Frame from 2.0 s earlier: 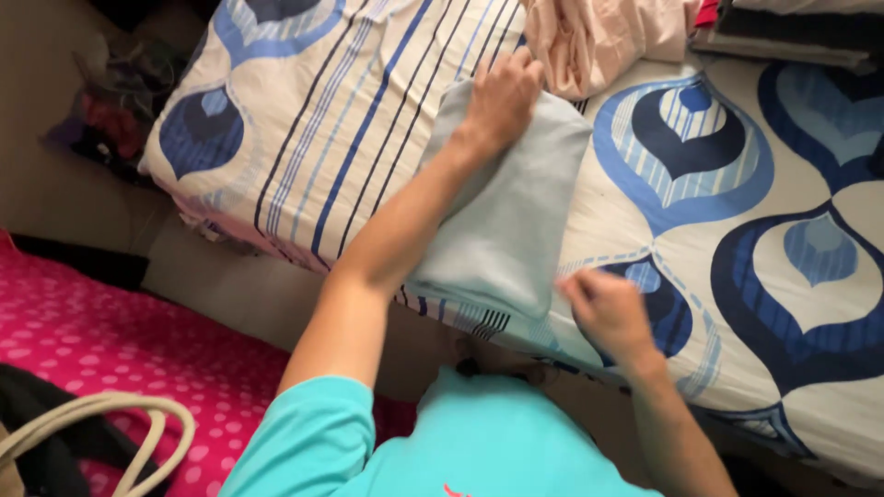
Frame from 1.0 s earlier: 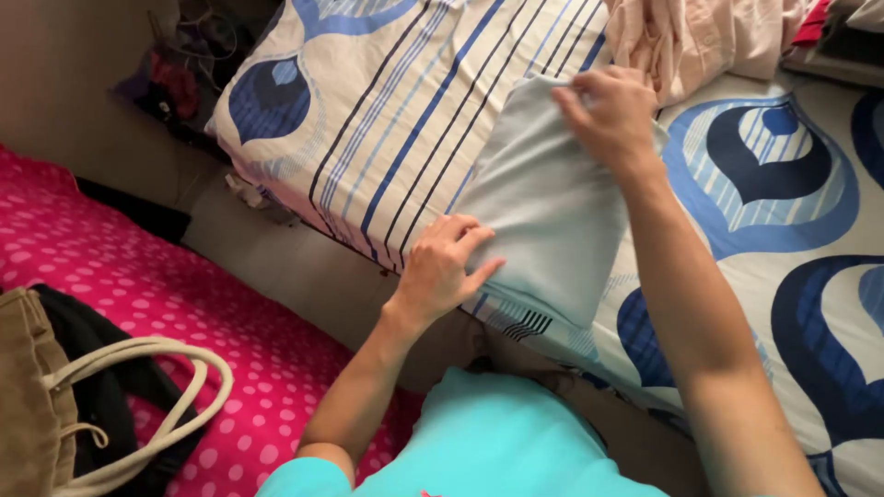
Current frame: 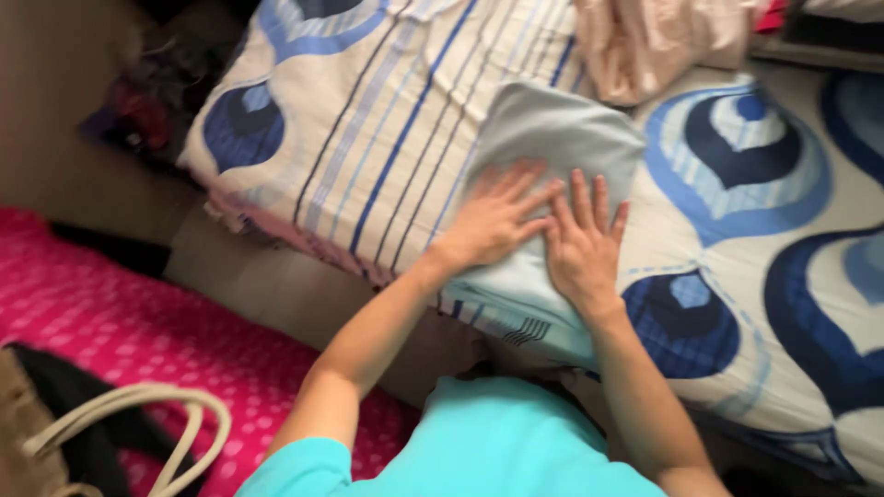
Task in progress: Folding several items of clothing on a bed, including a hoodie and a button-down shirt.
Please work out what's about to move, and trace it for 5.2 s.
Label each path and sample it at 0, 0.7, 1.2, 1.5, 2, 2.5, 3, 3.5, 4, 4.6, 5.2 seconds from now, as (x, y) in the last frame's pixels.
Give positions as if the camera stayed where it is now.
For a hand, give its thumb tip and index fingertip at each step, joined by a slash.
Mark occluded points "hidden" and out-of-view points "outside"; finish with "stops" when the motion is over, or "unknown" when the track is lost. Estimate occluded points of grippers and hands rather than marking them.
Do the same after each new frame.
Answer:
light blue sweatshirt: (550, 207) (564, 227) (711, 202) outside (827, 264) (737, 275) (777, 283) (753, 284) (824, 296) outside outside
left hand: (550, 228)/(560, 186) (580, 176)/(641, 196) (613, 127)/(653, 82) (638, 196)/(676, 176) (618, 182)/(605, 171) (578, 262)/(558, 280) (683, 277)/(698, 236) (626, 263)/(651, 222) (666, 255)/(640, 177) outside outside
right hand: (545, 225)/(555, 183) (563, 305)/(610, 258) (706, 257)/(730, 207) (844, 286)/(851, 266) (739, 269)/(754, 246) (630, 150)/(639, 159) (688, 282)/(703, 244) (725, 283)/(758, 252) (765, 313)/(829, 285) outside outside

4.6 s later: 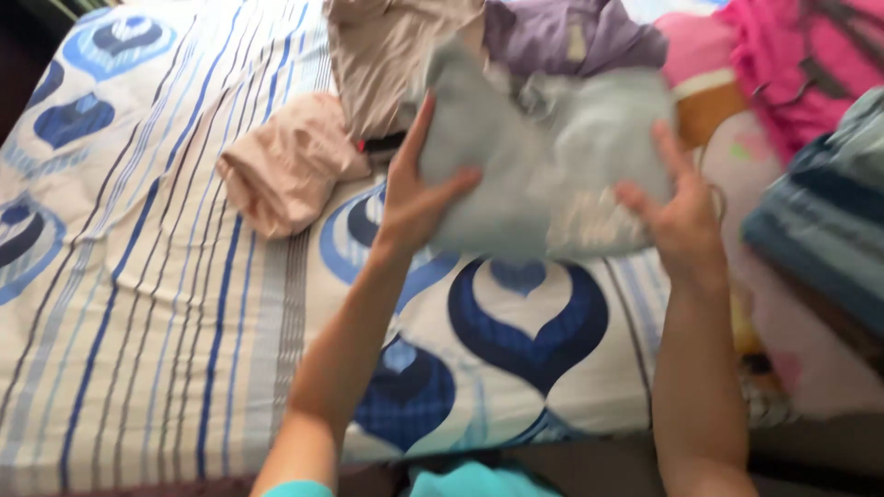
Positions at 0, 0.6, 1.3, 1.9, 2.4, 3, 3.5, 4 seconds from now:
light blue sweatshirt: (546, 166) (592, 41) (579, 3) (412, 105) stops
peach button-down shirt: (290, 166) (290, 166) (290, 166) (308, 166) (399, 282) (418, 309) (445, 284) (441, 317)
left hand: (481, 178)/(434, 95) outside (574, 14)/outside (260, 158)/(194, 161) (441, 406)/(455, 387) (378, 224)/(385, 214) (298, 207)/(286, 190) (295, 349)/(300, 344)
right hand: (615, 192)/(656, 124) (640, 48)/(667, 17) (594, 21)/outside (352, 233)/(344, 223) (456, 290)/(448, 265) (460, 300)/(466, 279) (653, 304)/(680, 283) (619, 354)/(610, 342)

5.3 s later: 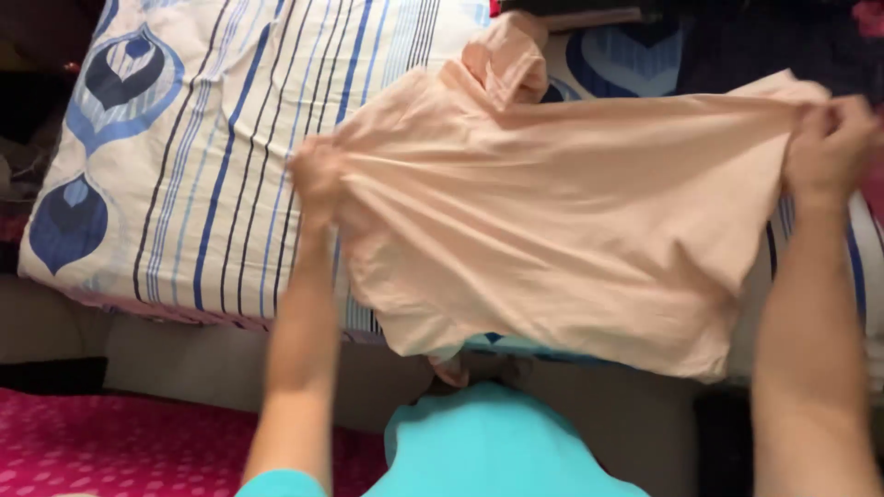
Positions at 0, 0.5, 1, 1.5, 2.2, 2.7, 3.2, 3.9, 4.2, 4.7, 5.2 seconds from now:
peach button-down shirt: (552, 214) (547, 208) (542, 201) (540, 184) (538, 233) (542, 252) (536, 238) (521, 171) (531, 138) (532, 155) (529, 161)
left hand: (337, 149)/(333, 141) (468, 74)/(445, 36) (424, 37)/(410, 6) (465, 163)/(447, 126) (350, 255)/(336, 244) (375, 365)/(373, 348) (333, 361)/(356, 380) (344, 201)/(339, 173) (377, 125)/(387, 124) (395, 159)/(402, 156) (396, 143)/(387, 115)
right hand: (817, 118)/(816, 122) (702, 106)/(755, 74) (709, 111)/(717, 87) (681, 184)/(710, 154) (704, 333)/(714, 320) (734, 368)/(749, 351) (698, 374)/(694, 367) (749, 226)/(752, 226) (684, 153)/(694, 151) (683, 154)/(689, 143) (419, 277)/(443, 237)

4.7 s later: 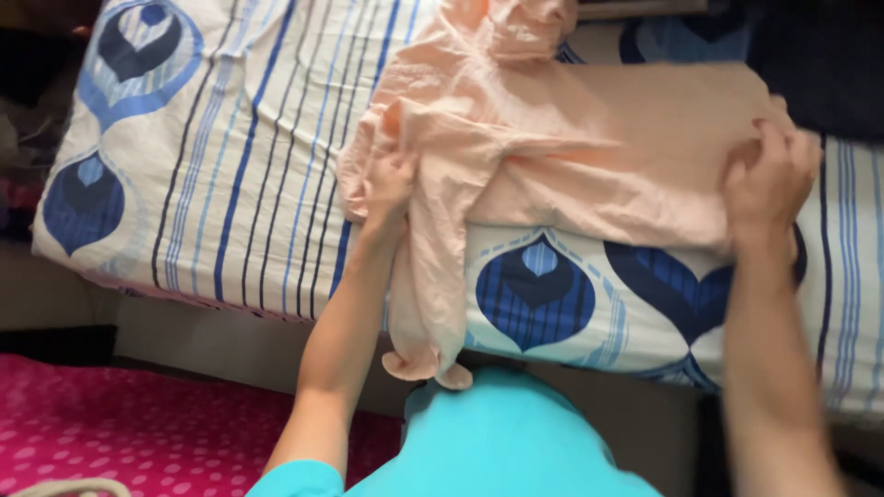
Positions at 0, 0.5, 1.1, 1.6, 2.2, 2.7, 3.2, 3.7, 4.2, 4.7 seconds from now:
peach button-down shirt: (566, 149) (565, 158) (566, 153) (569, 118) (554, 150) (553, 137) (554, 138) (554, 133) (546, 137) (556, 134)
left hand: (419, 149)/(426, 145) (421, 131)/(411, 100) (423, 112)/(432, 93) (410, 121)/(407, 73) (519, 181)/(530, 144) (638, 191)/(653, 175) (642, 186)/(652, 169) (630, 199)/(639, 184) (590, 255)/(605, 248) (703, 203)/(674, 214)
right hand: (733, 154)/(741, 143) (444, 278)/(469, 236) (660, 226)/(656, 183) (713, 184)/(761, 187) (745, 212)/(757, 192) (680, 213)/(691, 196) (765, 208)/(771, 204) (730, 212)/(735, 210) (745, 239)/(738, 231) (716, 238)/(724, 212)

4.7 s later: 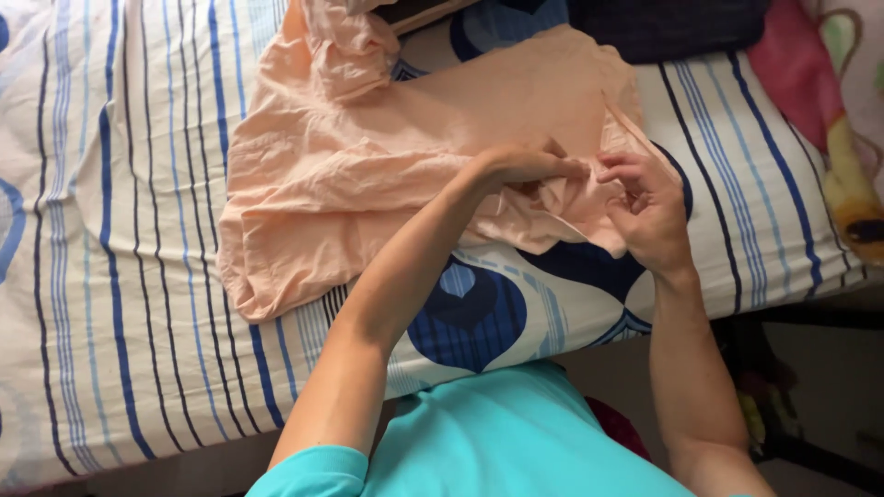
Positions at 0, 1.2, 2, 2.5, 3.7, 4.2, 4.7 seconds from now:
left hand: (586, 169)/(569, 185) (572, 125)/(580, 111) (395, 199)/(397, 166) (266, 231)/(274, 205) (358, 142)/(351, 149) (391, 246)/(400, 230) (302, 255)/(303, 234)
right hand: (609, 199)/(603, 175) (616, 144)/(626, 141) (619, 108)/(645, 104) (559, 194)/(543, 184) (586, 101)/(604, 113) (548, 200)/(537, 186) (625, 170)/(601, 159)

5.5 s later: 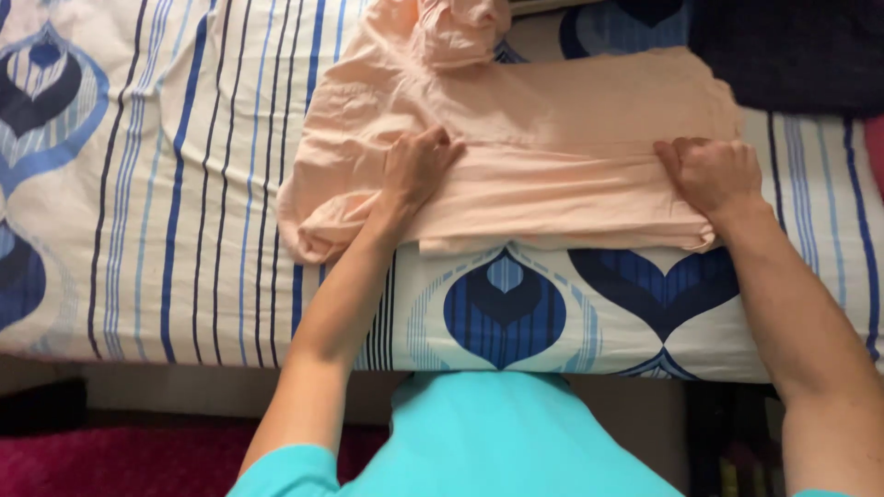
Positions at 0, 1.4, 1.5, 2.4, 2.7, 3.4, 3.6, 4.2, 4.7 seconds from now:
peach button-down shirt: (511, 149) (516, 183) (511, 191) (510, 247) (502, 213) (515, 203) (517, 199) (513, 206) (501, 220)
left hand: (463, 144)/(447, 144) (472, 270)/(458, 226) (461, 276)/(449, 241) (399, 381)/(415, 372) (389, 267)/(375, 285) (517, 283)/(531, 246) (498, 286)/(496, 230) (442, 161)/(430, 135) (407, 61)/(398, 52)
right hand: (658, 145)/(681, 161) (671, 241)/(698, 220) (680, 271)/(692, 252) (739, 367)/(725, 347) (726, 255)/(742, 241) (554, 279)/(545, 243) (657, 278)/(693, 231) (648, 176)/(649, 151) (667, 122)/(671, 112)

